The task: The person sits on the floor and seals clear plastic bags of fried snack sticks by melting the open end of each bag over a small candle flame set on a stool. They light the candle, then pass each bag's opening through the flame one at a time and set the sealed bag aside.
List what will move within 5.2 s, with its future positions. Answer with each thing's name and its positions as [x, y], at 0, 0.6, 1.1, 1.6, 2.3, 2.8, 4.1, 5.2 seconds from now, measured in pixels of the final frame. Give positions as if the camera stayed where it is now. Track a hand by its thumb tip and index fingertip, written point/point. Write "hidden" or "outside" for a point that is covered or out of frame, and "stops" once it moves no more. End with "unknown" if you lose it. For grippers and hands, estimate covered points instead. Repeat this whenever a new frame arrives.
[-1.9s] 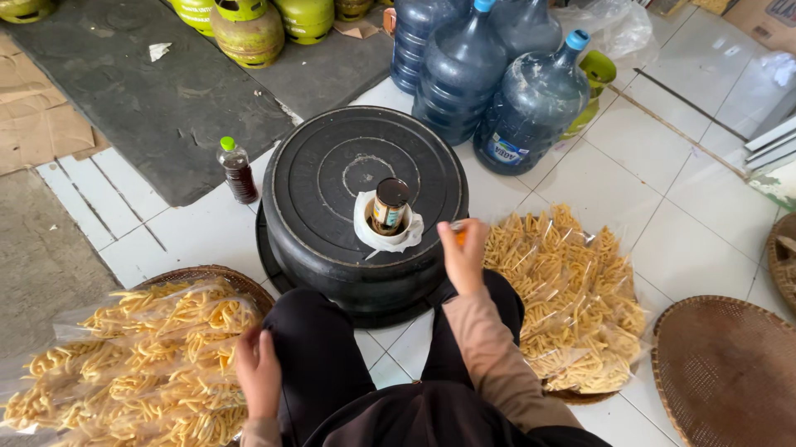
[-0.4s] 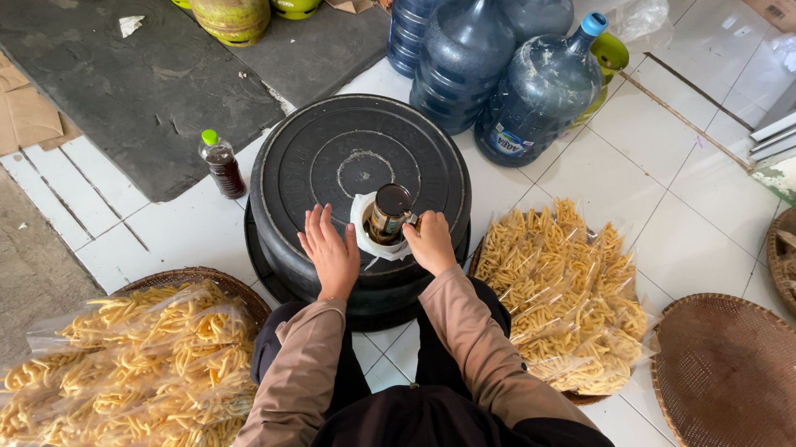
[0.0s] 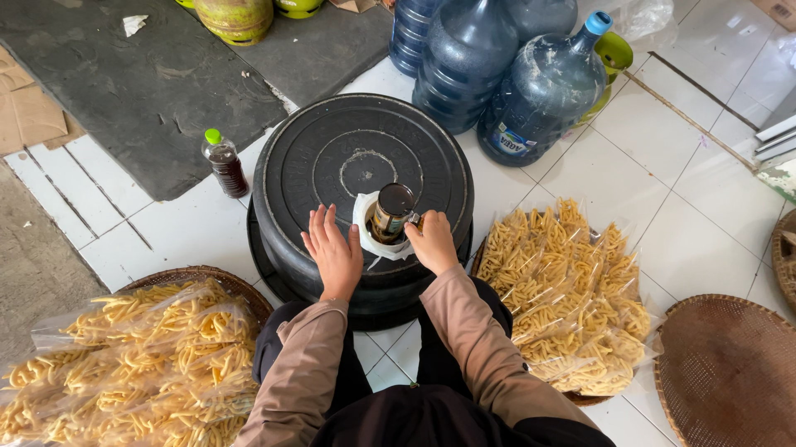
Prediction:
left hand: [356, 218]/[331, 196] [356, 219]/[330, 198] [366, 223]/[342, 201] [366, 222]/[342, 200] [365, 225]/[342, 203] [369, 224]/[346, 202] stops
right hand: [402, 218]/[420, 216] [402, 219]/[419, 216] [408, 222]/[425, 220] [411, 220]/[427, 223] [410, 222]/[427, 222] [416, 225]/[440, 219] [421, 225]/[444, 219] [418, 226]/[446, 219]

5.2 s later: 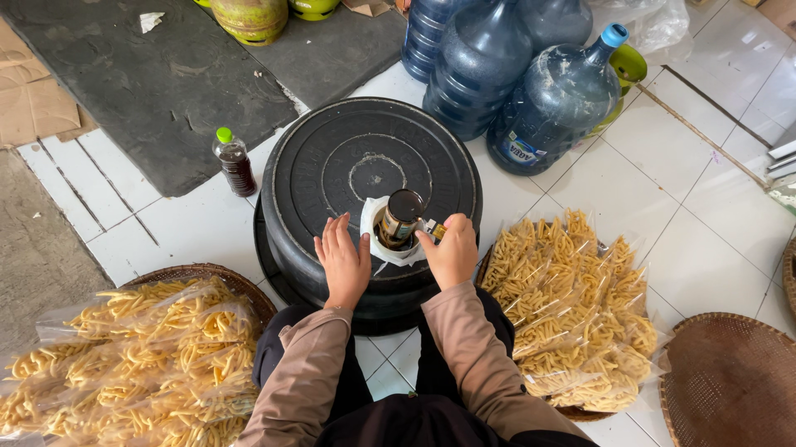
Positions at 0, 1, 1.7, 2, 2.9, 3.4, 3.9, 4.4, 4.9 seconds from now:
small orange lighter: [435, 228] [513, 245] [445, 319] [479, 257] [410, 226] [405, 225] stops
left hand: [369, 225]/[347, 203] [353, 229]/[333, 209] [296, 258]/[305, 249] [305, 244]/[313, 236] [300, 217]/[312, 210] [317, 214]/[322, 204] stops
right hand: [418, 232]/[447, 226] [505, 234]/[518, 223] [439, 295]/[435, 293] [468, 250]/[469, 244] [405, 234]/[420, 228] [402, 234]/[415, 227] stops

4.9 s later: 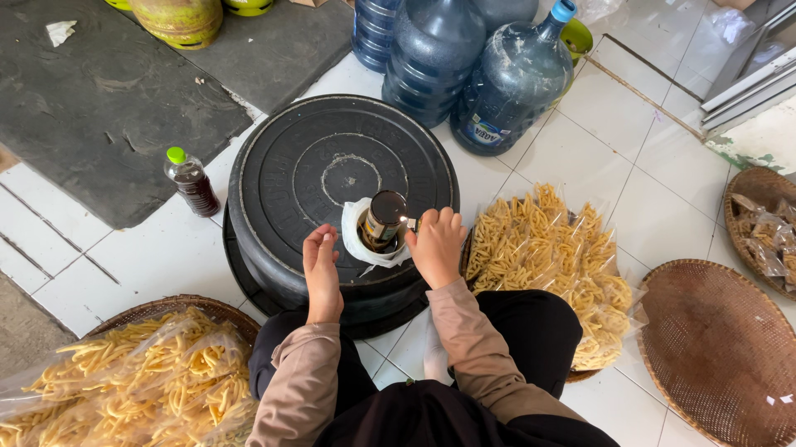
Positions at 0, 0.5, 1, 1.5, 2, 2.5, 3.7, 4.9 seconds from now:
small orange lighter: [414, 225] [415, 225] [414, 224] [413, 228] [412, 226] [412, 227] [416, 225] [399, 264]
right hand: [410, 234]/[424, 225] [409, 234]/[424, 225] [408, 234]/[423, 224] [407, 235]/[423, 226] [406, 234]/[422, 225] [403, 232]/[420, 221] [405, 229]/[424, 220] [396, 265]/[394, 259]

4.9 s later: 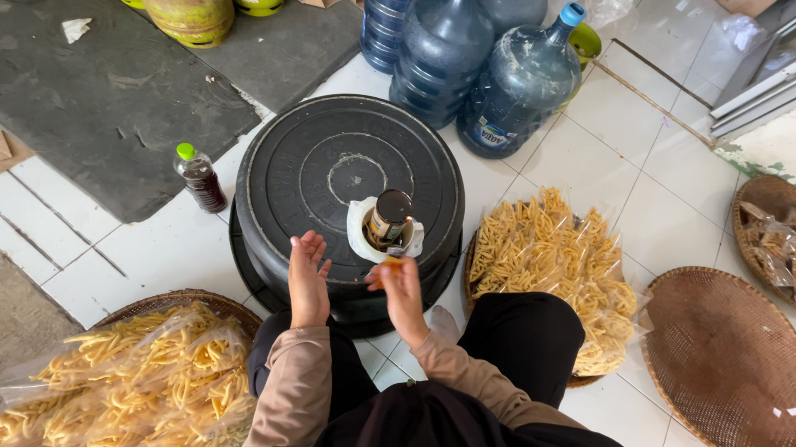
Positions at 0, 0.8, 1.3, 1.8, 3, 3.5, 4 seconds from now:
small orange lighter: [392, 263] [446, 318] [462, 267] hidden hidden hidden hidden
left hand: [298, 227]/[316, 217] [325, 234]/[336, 224] [324, 238]/[332, 230] [336, 233]/[339, 225] outside unknown
right hand: [388, 264]/[388, 258] [439, 310]/[435, 309] [458, 263]/[459, 260] [460, 240]/[462, 236] [639, 196]/[634, 203] [644, 385]/[668, 369] [622, 276]/[599, 263]

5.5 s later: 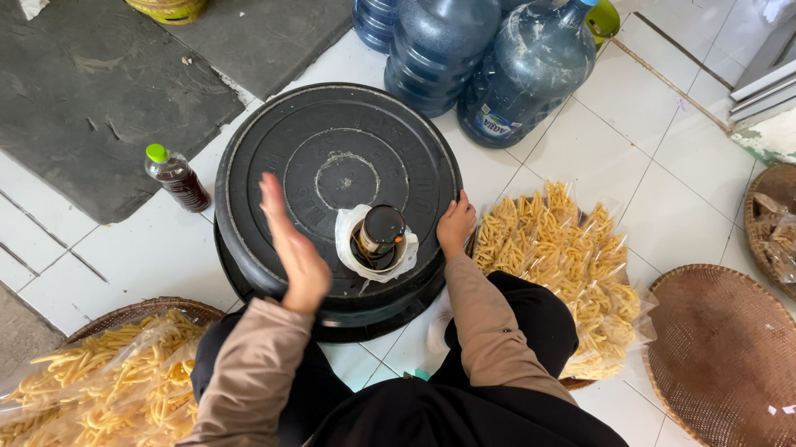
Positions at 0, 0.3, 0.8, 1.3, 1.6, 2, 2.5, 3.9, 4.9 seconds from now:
left hand: [294, 222]/[263, 165] [375, 272]/[345, 215] [340, 270]/[314, 206] [362, 262]/[335, 208] [356, 256]/[335, 212] [361, 254]/[338, 213] [361, 256]/[337, 219] [365, 255]/[343, 220] [367, 254]/[346, 220]
right hand: [453, 183]/[468, 167] [450, 182]/[463, 167] [473, 219]/[480, 216] [441, 196]/[422, 173] [443, 194]/[422, 174] [439, 199]/[417, 183] [436, 204]/[414, 188] [433, 210]/[410, 194] [429, 211]/[407, 195]

